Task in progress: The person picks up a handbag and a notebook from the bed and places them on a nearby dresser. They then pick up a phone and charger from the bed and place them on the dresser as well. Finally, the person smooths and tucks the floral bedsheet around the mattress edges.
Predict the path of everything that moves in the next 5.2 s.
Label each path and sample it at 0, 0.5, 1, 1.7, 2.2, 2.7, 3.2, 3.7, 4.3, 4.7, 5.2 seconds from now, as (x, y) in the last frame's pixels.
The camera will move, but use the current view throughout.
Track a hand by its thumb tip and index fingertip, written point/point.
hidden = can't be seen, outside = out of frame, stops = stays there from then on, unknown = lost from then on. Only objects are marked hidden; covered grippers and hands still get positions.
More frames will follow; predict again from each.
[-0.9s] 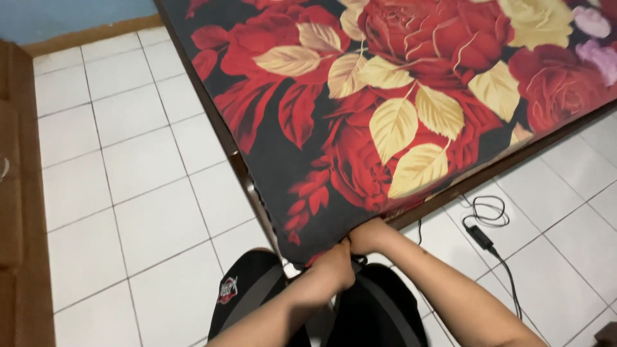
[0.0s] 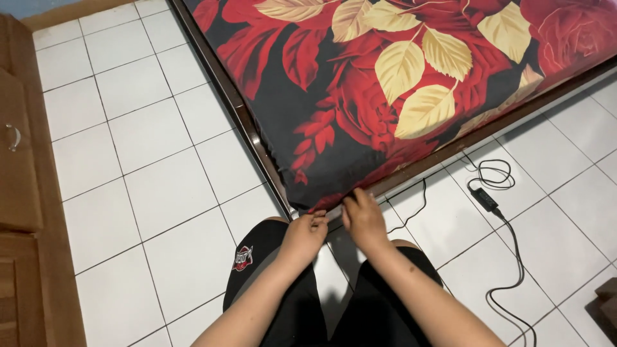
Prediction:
floral bedsheet: (405, 63) (408, 61) (394, 64) (362, 61) (373, 61) (412, 51) (420, 18) (414, 12) (402, 19) (397, 16) (407, 22)
left hand: (326, 223)/(323, 217) (300, 213)/(293, 201) (317, 224)/(311, 220) (433, 165)/(444, 143) (431, 187)/(438, 152) (317, 215)/(296, 192) (298, 212)/(297, 218) (314, 218)/(314, 219) (328, 219)/(328, 219) (319, 218)/(320, 220) (315, 213)/(278, 177)
right hand: (344, 208)/(345, 200) (324, 229)/(325, 216) (383, 189)/(377, 181) (446, 143)/(445, 146) (441, 143)/(447, 143) (415, 163)/(428, 152) (323, 219)/(322, 215) (326, 227)/(326, 224) (330, 225)/(333, 223) (331, 224)/(336, 224) (353, 182)/(366, 159)

